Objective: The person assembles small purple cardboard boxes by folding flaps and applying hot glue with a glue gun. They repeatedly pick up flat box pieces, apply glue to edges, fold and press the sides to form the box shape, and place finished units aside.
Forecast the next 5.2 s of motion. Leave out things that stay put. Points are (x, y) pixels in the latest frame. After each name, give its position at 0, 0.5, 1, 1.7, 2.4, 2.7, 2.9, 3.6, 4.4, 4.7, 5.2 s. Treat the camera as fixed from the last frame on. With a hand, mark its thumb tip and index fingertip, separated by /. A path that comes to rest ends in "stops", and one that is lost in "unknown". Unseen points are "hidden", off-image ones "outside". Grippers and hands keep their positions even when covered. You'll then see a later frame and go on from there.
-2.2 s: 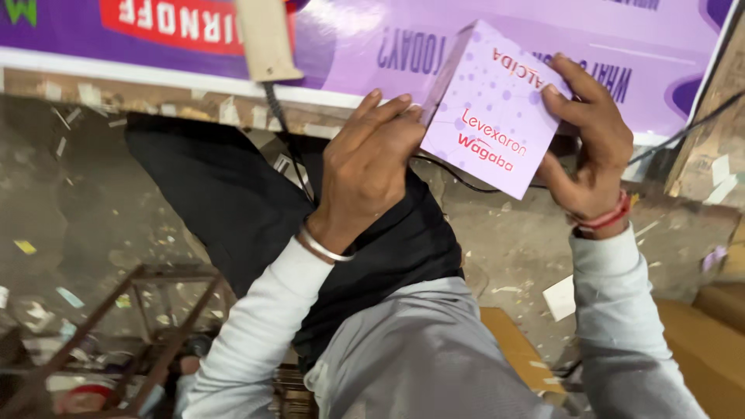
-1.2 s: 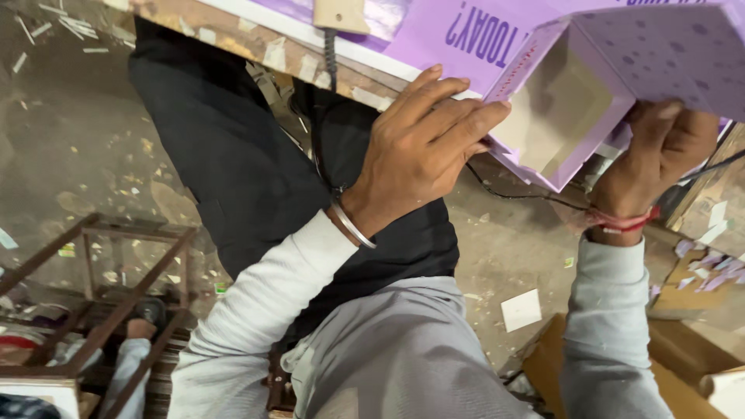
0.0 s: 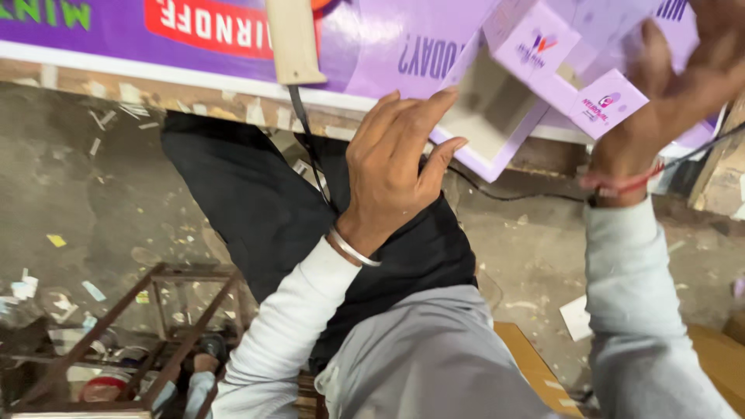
small purple cardboard box with hinged lid: (541, 81) (544, 51) (535, 57) (514, 81) (480, 104) (476, 110) (480, 104) (514, 82) (504, 81) (540, 53) (552, 40)
beige hot glue gun with orange trigger: (291, 23) outside (387, 7) (381, 101) (358, 166) (369, 199) (411, 204) (444, 119) (430, 165) (303, 44) (275, 47)
left hand: (460, 138)/(448, 95) outside (366, 43)/outside (394, 137)/(392, 109) (371, 199)/(360, 171) (381, 233)/(372, 209) (412, 239)/(399, 212) (448, 160)/(427, 128) (431, 192)/(418, 175) (337, 98)/(349, 80) (263, 4)/outside
right hand: (617, 44)/outside (575, 71)/(660, 2) (588, 72)/(634, 27) (573, 102)/(583, 76) (572, 104)/(563, 115) (573, 105)/(563, 117) (576, 104)/(567, 117) (603, 89)/(602, 84) (617, 78)/(630, 59) (644, 61)/(652, 20) (602, 52)/outside

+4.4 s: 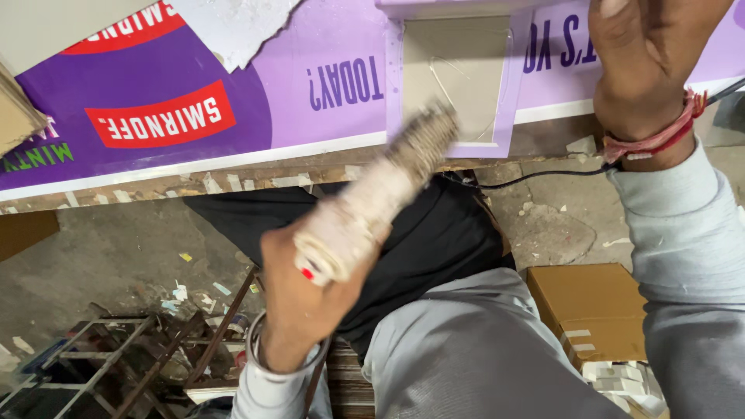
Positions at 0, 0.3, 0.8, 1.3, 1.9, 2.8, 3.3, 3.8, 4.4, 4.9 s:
small purple cardboard box with hinged lid: (460, 56) (469, 31) (468, 19) (449, 71) (469, 56) (418, 54) (423, 48) (438, 115) (435, 52) (428, 63)
beige hot glue gun with orange trigger: (375, 196) (199, 135) (185, 140) stops
left hand: (373, 231)/(361, 212) (239, 180)/(259, 146) (138, 129)/(75, 106) (392, 183)/(352, 127) (382, 145)/(360, 113) (386, 221)/(382, 214) (384, 224)/(381, 217) (392, 159)/(386, 156) (450, 127)/(480, 43) (453, 81)/(457, 73)
right hand: (607, 9)/outside (601, 8)/outside (535, 16)/outside (530, 122)/(520, 94) (512, 129)/(510, 116) (419, 160)/(418, 113) (420, 164)/(420, 112) (483, 153)/(476, 118) (482, 152)/outside (481, 159)/outside

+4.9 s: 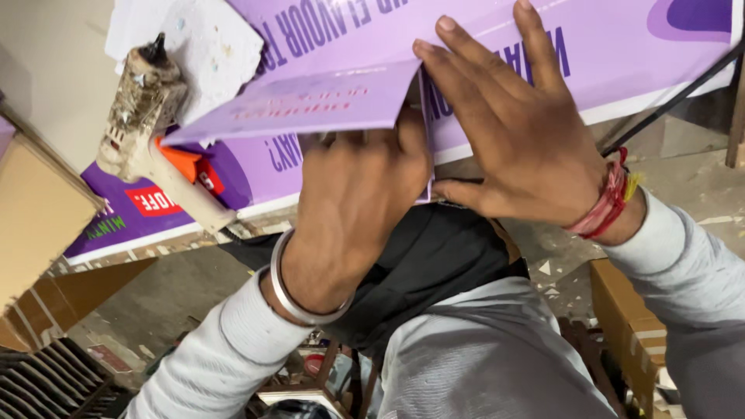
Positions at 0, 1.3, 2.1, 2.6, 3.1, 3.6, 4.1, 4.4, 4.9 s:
small purple cardboard box with hinged lid: (355, 122) (398, 98) (383, 100) (389, 106) (392, 105) (403, 91) (409, 108) (410, 110) (389, 115)
beige hot glue gun with orange trigger: (142, 122) (142, 122) (151, 136) (185, 192) (288, 256) (315, 179) (316, 159) (319, 155) (164, 240)
left hand: (383, 133)/(384, 126) (319, 160)/(316, 156) (207, 173)/(127, 190) (210, 241)/(204, 205) (278, 326)/(283, 293) (297, 282)/(248, 298) (292, 261)/(234, 294) (290, 264)/(245, 281) (158, 300)/(204, 255)
right hand: (433, 193)/(430, 51) (450, 168)/(462, 56) (394, 173)/(400, 174) (406, 191)/(408, 190) (418, 189)/(426, 200) (410, 193)/(410, 195) (408, 192)/(404, 193) (405, 195)/(408, 195) (405, 190)/(410, 188)

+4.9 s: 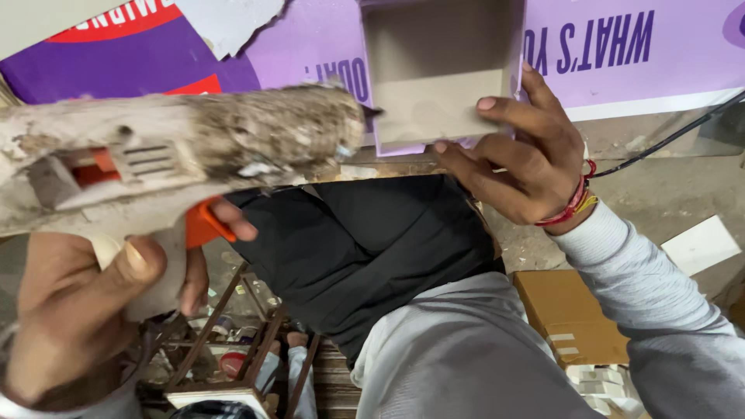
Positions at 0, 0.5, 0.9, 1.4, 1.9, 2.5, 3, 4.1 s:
small purple cardboard box with hinged lid: (445, 72) (448, 62) (453, 45) (451, 35) (436, 54) (445, 59) (353, 186) (327, 296)
beige hot glue gun with orange trigger: (163, 157) (107, 106) (125, 58) (130, 16) stops
left hand: (159, 232)/(210, 190) (122, 154)/(195, 158) (122, 96)/(163, 77) (222, 117)/(189, 107) (402, 193)/outside (411, 138)/(404, 59) (368, 202)/(329, 201) (346, 285)/(245, 295)
right hand: (440, 159)/(451, 155) (453, 122)/(457, 119) (456, 130)/(458, 97) (540, 78)/(539, 91) (510, 159)/outside (477, 123)/(515, 64) (421, 238)/(453, 241) (398, 354)/(369, 405)

